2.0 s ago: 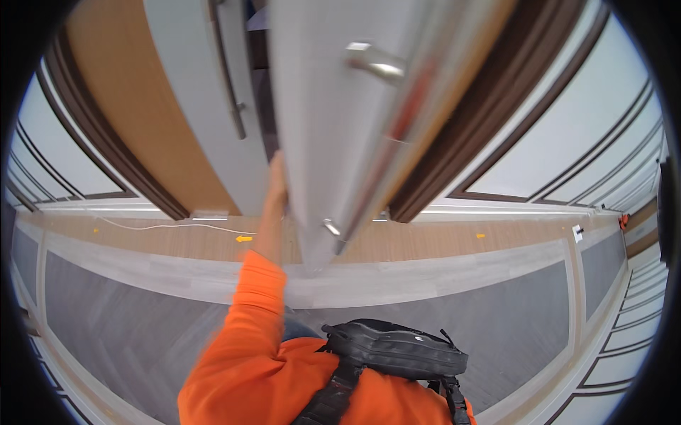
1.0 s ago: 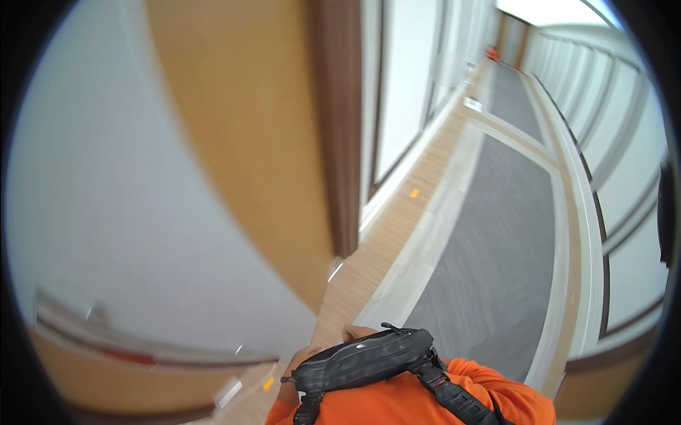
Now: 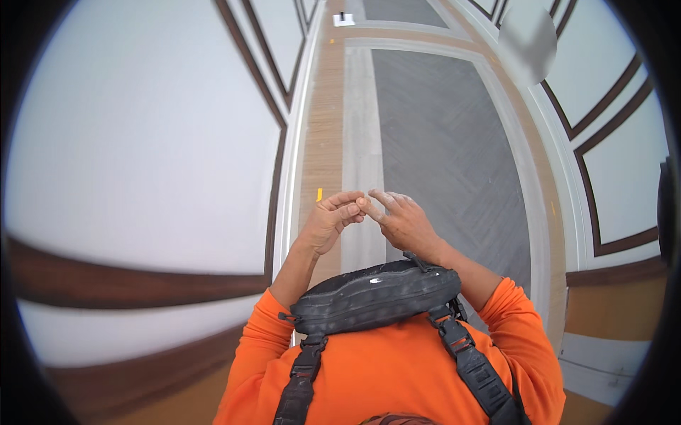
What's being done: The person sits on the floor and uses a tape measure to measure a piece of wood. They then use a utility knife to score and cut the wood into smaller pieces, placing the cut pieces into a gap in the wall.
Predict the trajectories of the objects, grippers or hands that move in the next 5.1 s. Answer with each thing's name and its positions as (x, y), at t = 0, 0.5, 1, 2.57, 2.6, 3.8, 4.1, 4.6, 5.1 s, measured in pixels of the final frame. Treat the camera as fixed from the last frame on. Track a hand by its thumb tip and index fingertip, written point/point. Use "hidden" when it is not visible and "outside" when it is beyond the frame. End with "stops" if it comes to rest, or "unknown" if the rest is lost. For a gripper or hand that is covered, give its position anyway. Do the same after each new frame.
left hand: (354, 206)/(361, 195) (423, 72)/(426, 76) (400, 35)/(402, 38) outside outside outside outside outside outside
right hand: (388, 217)/(360, 201) (438, 99)/(426, 76) (409, 27)/(402, 32) outside outside outside outside outside outside

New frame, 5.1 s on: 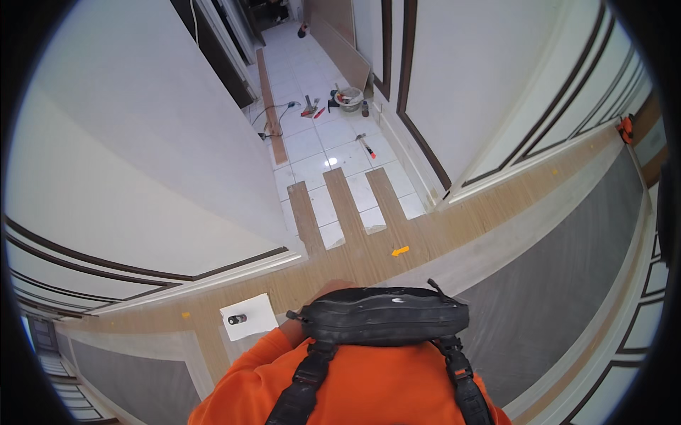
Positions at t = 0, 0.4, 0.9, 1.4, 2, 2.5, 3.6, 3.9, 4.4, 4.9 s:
left hand: (353, 308)/(358, 300) (321, 269)/(322, 266) (278, 197)/(279, 199) (264, 136)/(264, 142) (274, 91)/(277, 98) (291, 105)/(288, 106) (296, 119)/(291, 121) (304, 127)/(305, 131) (289, 157)/(287, 151) (294, 157)/(294, 152)
right hand: (419, 310)/(425, 304) (388, 251)/(392, 245) (358, 189)/(362, 186) (335, 139)/(339, 137) (318, 135)/(327, 135) (315, 125)/(320, 120) (324, 132)/(335, 134) (331, 141)/(339, 149) (340, 153)/(341, 159) (330, 145)/(335, 152)

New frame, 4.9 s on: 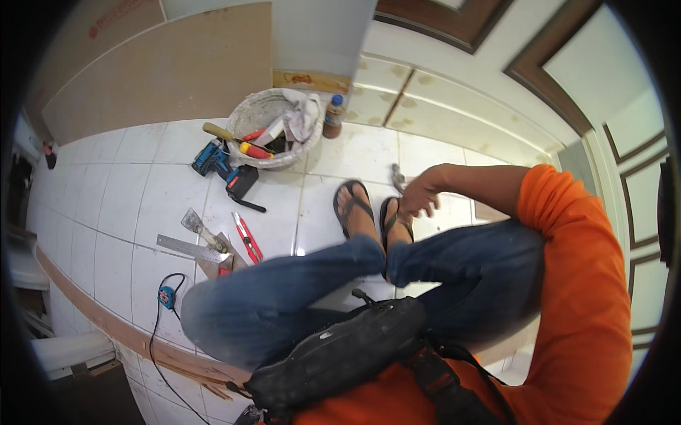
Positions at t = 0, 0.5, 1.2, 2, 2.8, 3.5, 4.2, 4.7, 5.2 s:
thin wooden strip: (191, 367) (191, 367) (193, 371) (194, 375) (127, 160) (393, 110) (419, 108) stops
left hand: (297, 325)/(282, 320) (289, 338)/(278, 335) (198, 375)/(198, 373) (176, 367)/(180, 376) (91, 157)/(85, 135) (374, 108)/(368, 98) (421, 106)/(411, 102) stops
right hand: (402, 224)/(407, 221) (445, 217)/(456, 207) (406, 237)/(410, 223) (406, 236)/(407, 223) (404, 232)/(401, 218) (398, 238)/(397, 228) stops

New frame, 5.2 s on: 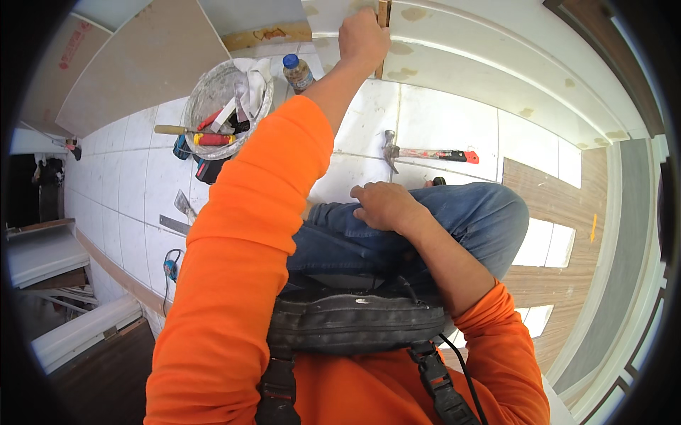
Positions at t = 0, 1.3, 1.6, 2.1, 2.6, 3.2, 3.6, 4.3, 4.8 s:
thin wooden strip: (382, 32) (381, 36) (379, 35) (382, 33) (382, 33) (379, 34) (311, 49) (262, 91) (253, 93)
left hand: (385, 31)/(373, 27) (384, 25)/(371, 21) (381, 25)/(367, 21) (384, 25)/(372, 20) (375, 43)/(365, 40) (383, 30)/(368, 26) (292, 44)/(288, 35) (222, 108)/(223, 98) (226, 107)/(228, 100)

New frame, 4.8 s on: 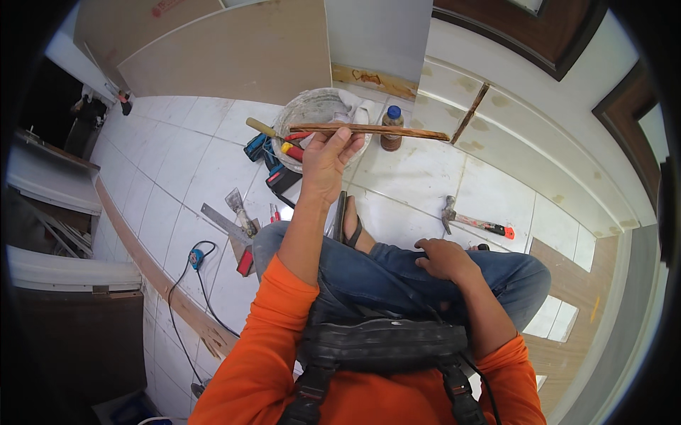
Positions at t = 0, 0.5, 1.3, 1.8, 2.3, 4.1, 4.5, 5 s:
thin wooden strip: (369, 129) (372, 132) (371, 135) (373, 136) (373, 145) (206, 306) (211, 307) (202, 311)
left hand: (343, 131)/(343, 125) (337, 134)/(335, 122) (347, 138)/(345, 128) (350, 139)/(347, 127) (357, 139)/(354, 134) (191, 311)/(194, 311) (192, 312)/(195, 317) (285, 253)/(279, 243)
right hand: (419, 261)/(421, 246) (416, 261)/(419, 248) (417, 262)/(419, 249) (418, 262)/(420, 248) (417, 262)/(419, 248) (445, 249)/(444, 237) (447, 251)/(447, 239) (442, 255)/(443, 242)

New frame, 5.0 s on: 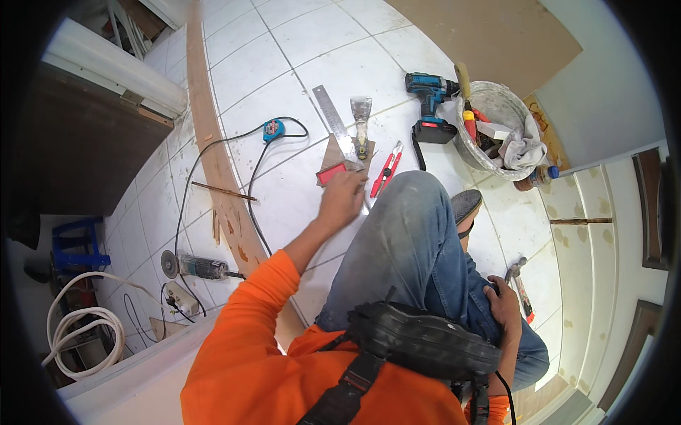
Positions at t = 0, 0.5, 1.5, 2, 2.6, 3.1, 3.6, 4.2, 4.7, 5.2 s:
blue tape measure: (273, 130) (273, 130) (273, 130) (273, 130) (273, 130) (273, 130) (273, 130) (267, 130) (402, 158) (536, 317)
left hand: (363, 191)/(364, 178) (339, 185)/(340, 172) (299, 219)/(296, 207) (280, 217)/(278, 208) (218, 215)/(217, 214) (355, 165)/(356, 153) (331, 161)/(330, 149) (271, 128)/(260, 136) (378, 172)/(387, 128) (516, 300)/(516, 289)
right hand: (487, 289)/(492, 279) (514, 279)/(504, 280) outside (502, 239)/(496, 241) (489, 253)/(484, 252) (483, 261)/(478, 259) (474, 252)/(473, 249) (475, 258)/(472, 255) (439, 245)/(463, 207) (502, 314)/(534, 287)

